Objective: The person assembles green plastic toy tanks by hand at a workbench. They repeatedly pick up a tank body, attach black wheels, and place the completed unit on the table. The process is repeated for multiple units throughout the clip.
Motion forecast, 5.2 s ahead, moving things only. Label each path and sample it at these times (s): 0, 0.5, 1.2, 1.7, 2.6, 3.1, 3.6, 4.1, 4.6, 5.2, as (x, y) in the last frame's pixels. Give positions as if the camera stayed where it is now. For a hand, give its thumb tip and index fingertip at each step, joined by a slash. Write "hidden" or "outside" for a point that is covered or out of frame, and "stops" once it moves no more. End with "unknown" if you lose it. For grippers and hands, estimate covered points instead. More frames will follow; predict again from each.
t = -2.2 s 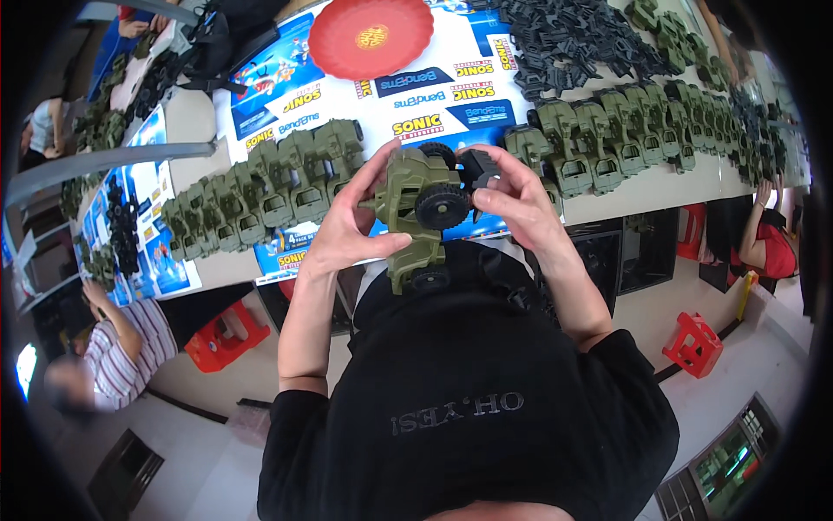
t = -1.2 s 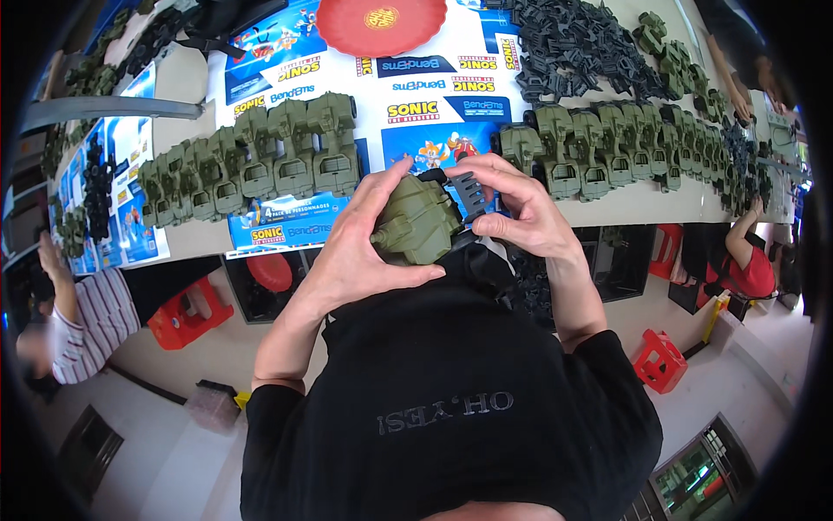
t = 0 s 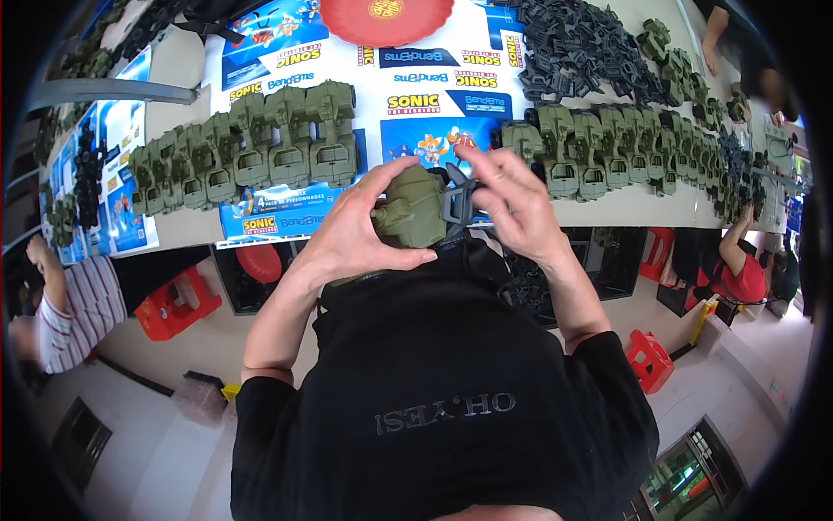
green toy military vehicle: (410, 212) (413, 207) (393, 233) (385, 255) (417, 277) (441, 261) (418, 262) (441, 263) (456, 272) (452, 154)
black plastic bumper piece: (457, 202) (470, 186) (464, 186) (461, 183) (470, 273) hidden hidden hidden hidden hidden
left hand: (425, 258)/(414, 160) (435, 254)/(413, 162) (450, 241)/(419, 182) (443, 226)/(430, 199) (448, 309)/(438, 242) (428, 259)/(427, 187) (360, 260)/(377, 223) (399, 248)/(403, 211) (415, 262)/(416, 216) (457, 166)/(424, 105)
right hand: (467, 210)/(458, 158) (482, 203)/(465, 186) (475, 201)/(456, 168) (472, 200)/(456, 179) (450, 205)/(418, 224) (441, 186)/(410, 190) (427, 192)/(399, 216) (423, 192)/(403, 201) (415, 195)/(393, 195) (529, 136)/(514, 132)

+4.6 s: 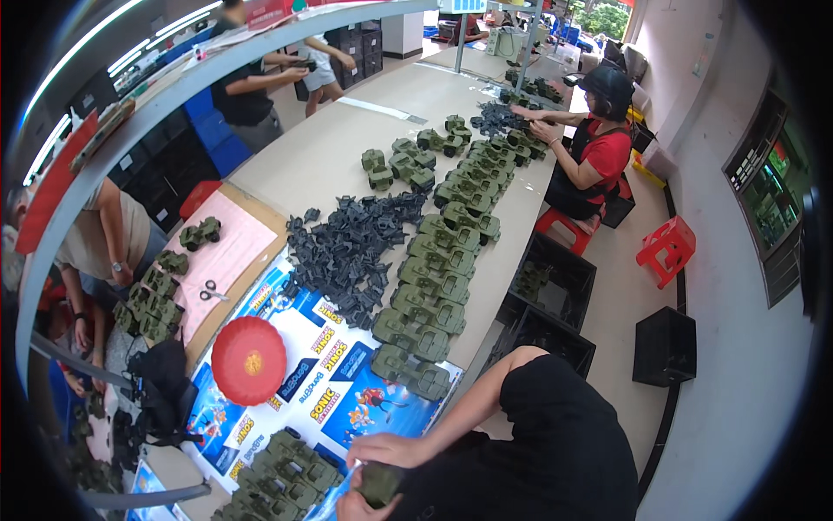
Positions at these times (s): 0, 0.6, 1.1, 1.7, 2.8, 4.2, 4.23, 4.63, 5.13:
green toy military vehicle: (379, 485) (339, 434) (380, 400) (365, 407) stops
green toy military vehicle: (306, 462) (306, 462) (306, 462) (301, 446) (343, 471) (386, 480) (390, 482) (400, 491) (399, 493)
black plastic bumper piece: hidden hidden hidden (350, 317) (345, 431) hidden hidden (403, 460) (406, 465)
left hand: (389, 489)/(368, 468) (363, 423)/(320, 408) (379, 390)/(359, 394) (312, 430)/(280, 440) (368, 483)/(313, 451) (414, 490)/(352, 464) (415, 494)/(357, 467) (413, 508)/(384, 501) (411, 506)/(369, 492)
right hand: (359, 459)/(353, 467) (369, 371)/(364, 376) (364, 315)/(366, 305) (350, 329)/(351, 305) (361, 438)/(331, 419) (338, 433)/(366, 456) (343, 437)/(373, 461) (360, 431)/(383, 470) (363, 428)/(383, 471)

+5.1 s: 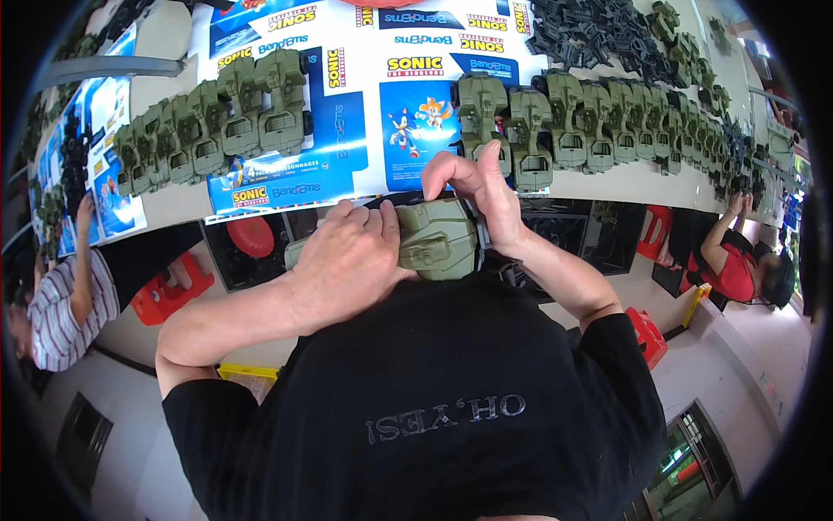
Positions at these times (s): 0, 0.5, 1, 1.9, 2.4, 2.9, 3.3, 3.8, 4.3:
green toy military vehicle: (414, 242) (432, 243) (410, 244) (392, 218) (400, 235) (420, 244) (421, 246) (419, 246) (405, 251)
black plastic bumper piece: (480, 232) (491, 227) (472, 235) (488, 186) (487, 193) (494, 192) (492, 198) (494, 203) (475, 249)
left hand: (408, 270)/(384, 206) (414, 274)/(390, 214) (390, 275)/(384, 207) (409, 234)/(357, 226) (434, 251)/(360, 237) (434, 264)/(367, 255) (433, 268)/(370, 259) (440, 275)/(370, 257) (395, 287)/(369, 242)
right hand: (501, 141)/(436, 202) (498, 135)/(451, 186) (478, 137)/(418, 204) (467, 95)/(406, 160) (492, 108)/(413, 172) (493, 119)/(432, 178) (485, 119)/(415, 178) (481, 122)/(407, 182) (473, 159)/(408, 204)

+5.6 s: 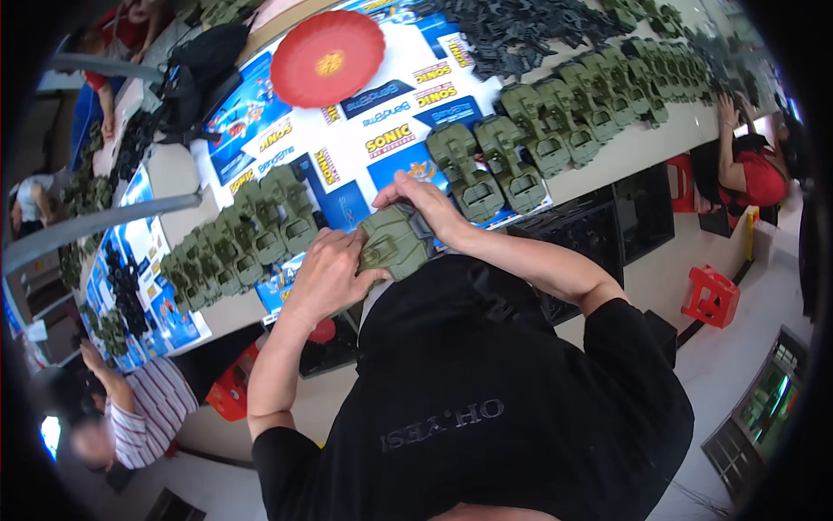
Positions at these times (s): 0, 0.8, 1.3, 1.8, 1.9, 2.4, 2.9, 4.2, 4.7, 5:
green toy military vehicle: (388, 245) (444, 187) (450, 193) stops
green toy military vehicle: (289, 208) (289, 208) (288, 199) (281, 204) (282, 206) (293, 200) (296, 202) (305, 205) (368, 167) (489, 159)
black plastic bumper piece: hidden hidden hidden (537, 63) (538, 71) (556, 99) (530, 92) (507, 139) (533, 130) (537, 118)
left hand: (386, 276)/(361, 243) (404, 199)/(398, 200) (301, 201)/(265, 194) (299, 210)/(259, 208) (304, 211)/(262, 208) (311, 206)/(273, 209) (312, 204)/(273, 208) (306, 210)/(298, 200) (349, 190)/(340, 166) (440, 201)/(431, 163)
right hand: (399, 172)/(379, 205) (464, 62)/(482, 52) (483, 49)/(489, 47) (534, 67)/(532, 60) (539, 77)/(535, 70) (565, 109)/(562, 96) (528, 99)/(526, 72) (518, 133)/(501, 124) (542, 113)/(530, 98) (552, 107)/(530, 87)

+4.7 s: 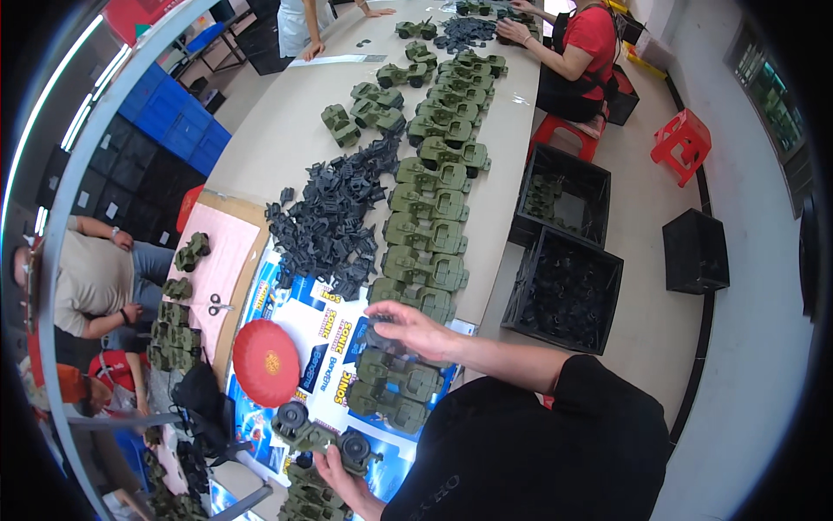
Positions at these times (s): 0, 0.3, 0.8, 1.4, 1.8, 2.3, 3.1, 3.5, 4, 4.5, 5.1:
green toy military vehicle: (323, 440) (354, 408) (387, 403) (372, 416) (381, 422) (381, 419) (392, 422) (386, 433) stops
black plastic bumper piece: (383, 337) (371, 337) (374, 365) (385, 338) (380, 351) (372, 364) (384, 376) (395, 394) (394, 402) hidden hidden
left hand: (334, 450)/(321, 437) (370, 432)/(356, 407) (410, 407)/(390, 397) (401, 422)/(365, 390) (396, 417)/(389, 395) (409, 413)/(386, 400) (422, 418)/(383, 405) (414, 440)/(401, 413) (422, 448)/(403, 423) (428, 446)/(404, 417) (423, 439)/(402, 414)
right hand: (374, 325)/(364, 317) (368, 325)/(351, 320) (375, 350)/(361, 352) (381, 320)/(368, 318) (373, 329)/(361, 337) (365, 346)/(356, 351) (383, 374)/(373, 370) (417, 389)/(373, 393) (414, 404)/(371, 395) (403, 405)/(379, 393) (400, 406)/(369, 388)

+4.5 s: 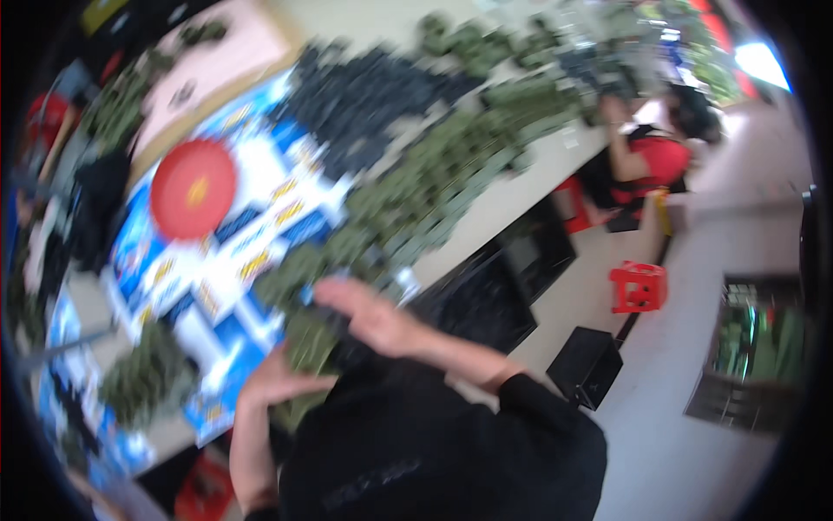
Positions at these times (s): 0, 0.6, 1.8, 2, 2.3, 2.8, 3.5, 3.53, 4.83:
green toy military vehicle: (306, 358) (307, 355) (321, 358) (320, 362) (332, 360) (350, 391) (244, 362) (243, 359) (257, 325)
green toy military vehicle: (167, 358) (167, 358) (167, 358) (167, 358) (167, 358) (167, 358) (167, 358) (167, 358) (181, 343)
black plastic bumper piece: hidden hidden (347, 299) (350, 301) (366, 308) (385, 374) hidden hidden hidden
left hand: (336, 385)/(318, 336) (335, 375)/(318, 332) (345, 370)/(326, 338) (346, 376)/(330, 344) (354, 379)/(337, 344) (342, 411)/(325, 381) (270, 351)/(262, 341) (260, 345)/(254, 340) (197, 330)/(174, 332)
right hand: (347, 329)/(324, 300) (343, 328)/(321, 288) (356, 308)/(335, 287) (358, 301)/(340, 292) (335, 260)/(341, 298) (349, 331)/(342, 360) (315, 258)/(314, 258) (323, 252)/(321, 258) (318, 222)/(305, 241)

